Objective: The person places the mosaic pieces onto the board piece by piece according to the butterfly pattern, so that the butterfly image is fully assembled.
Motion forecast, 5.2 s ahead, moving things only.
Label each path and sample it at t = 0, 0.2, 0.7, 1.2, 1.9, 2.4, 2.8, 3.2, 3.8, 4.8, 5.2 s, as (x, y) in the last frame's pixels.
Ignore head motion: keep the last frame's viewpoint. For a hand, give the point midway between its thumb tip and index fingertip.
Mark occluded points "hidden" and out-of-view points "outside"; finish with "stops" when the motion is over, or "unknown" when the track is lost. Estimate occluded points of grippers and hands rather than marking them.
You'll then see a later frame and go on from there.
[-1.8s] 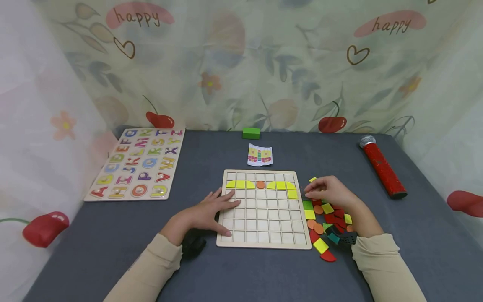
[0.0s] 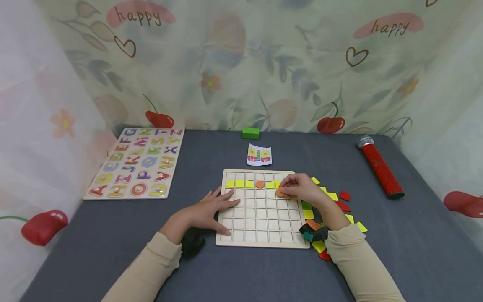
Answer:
yellow square tile: (323, 190) (323, 190) (323, 190) (323, 190) (323, 190) (322, 189) (292, 184) (273, 190) (271, 192) stops
right hand: (279, 188) (275, 187) (276, 189) (280, 188) (320, 187) (319, 185) (292, 180) (273, 186) (271, 189) (301, 201) (302, 203)

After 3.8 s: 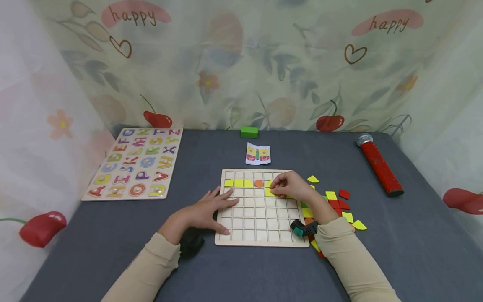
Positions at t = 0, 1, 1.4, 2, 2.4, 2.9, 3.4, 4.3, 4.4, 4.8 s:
green square tile: (305, 204) (305, 204) (306, 204) (284, 193) (262, 190) stops
right hand: (270, 189) (300, 200) (301, 202) (280, 186) (261, 185) (258, 188) (263, 187) (301, 203) (301, 208) (303, 211)

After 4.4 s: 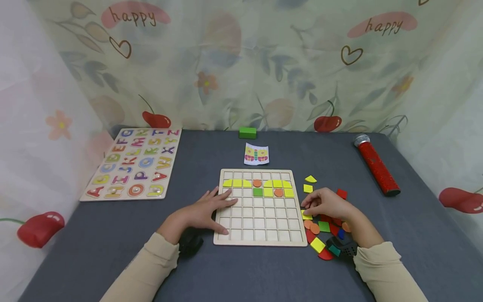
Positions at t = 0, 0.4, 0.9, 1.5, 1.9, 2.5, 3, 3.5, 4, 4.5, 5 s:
yellow square tile: (306, 215) (307, 215) (280, 195) (249, 190) stops
orange round tile: (308, 224) (308, 224) (308, 224) (308, 224) (308, 224) (308, 224) (308, 224) (310, 226) (310, 223) (288, 204) (255, 191)
right hand: (300, 207) (301, 211) (276, 191) (249, 185) (247, 188) (267, 181) (297, 195) (305, 222) (306, 217) (285, 198) (254, 187)

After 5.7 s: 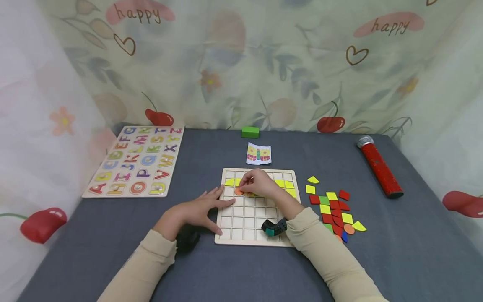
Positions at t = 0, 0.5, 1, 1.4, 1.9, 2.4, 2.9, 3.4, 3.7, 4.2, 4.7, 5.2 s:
yellow square tile: hidden hidden hidden (310, 189) (303, 187) (262, 187) (232, 190) stops
right hand: (240, 187) (276, 187) (301, 189) (307, 186) (300, 184) (262, 183) (233, 185) (230, 187) (242, 182) (291, 169) (306, 176) (309, 180)

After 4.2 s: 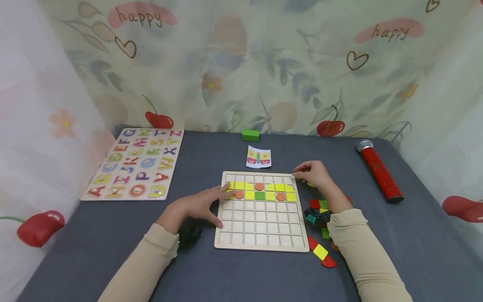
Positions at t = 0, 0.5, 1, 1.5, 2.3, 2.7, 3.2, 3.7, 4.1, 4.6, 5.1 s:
yellow quarter-circle tile: (311, 184) (312, 185) (311, 183) (307, 191) (292, 206) stops
yellow square tile: (325, 213) (325, 213) (325, 213) (325, 213) (325, 213) (325, 213) (325, 213) (325, 213) (325, 213) (324, 211) (299, 199)
right hand: (291, 172) (306, 180) (309, 183) (303, 188) (290, 203) (291, 204) (312, 202) (323, 210) (322, 211) (320, 207) (297, 195)

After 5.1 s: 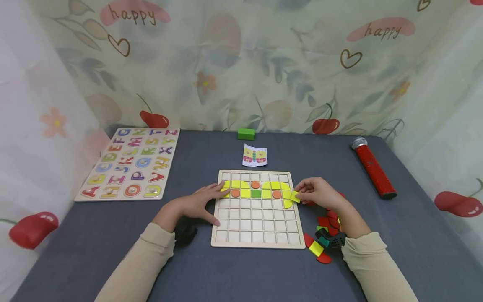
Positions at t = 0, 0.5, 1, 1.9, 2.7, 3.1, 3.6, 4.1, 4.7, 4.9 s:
yellow square tile: (295, 196) (278, 203) stops
yellow square tile: (327, 196) (327, 196) (327, 196) (327, 196) (328, 197) (322, 193) (293, 192) (272, 198) (267, 204) (267, 203)
right hand: (293, 193) (277, 199) (278, 199) (319, 190) (325, 196) (320, 188) (292, 187) (272, 194) (266, 200) (268, 200)

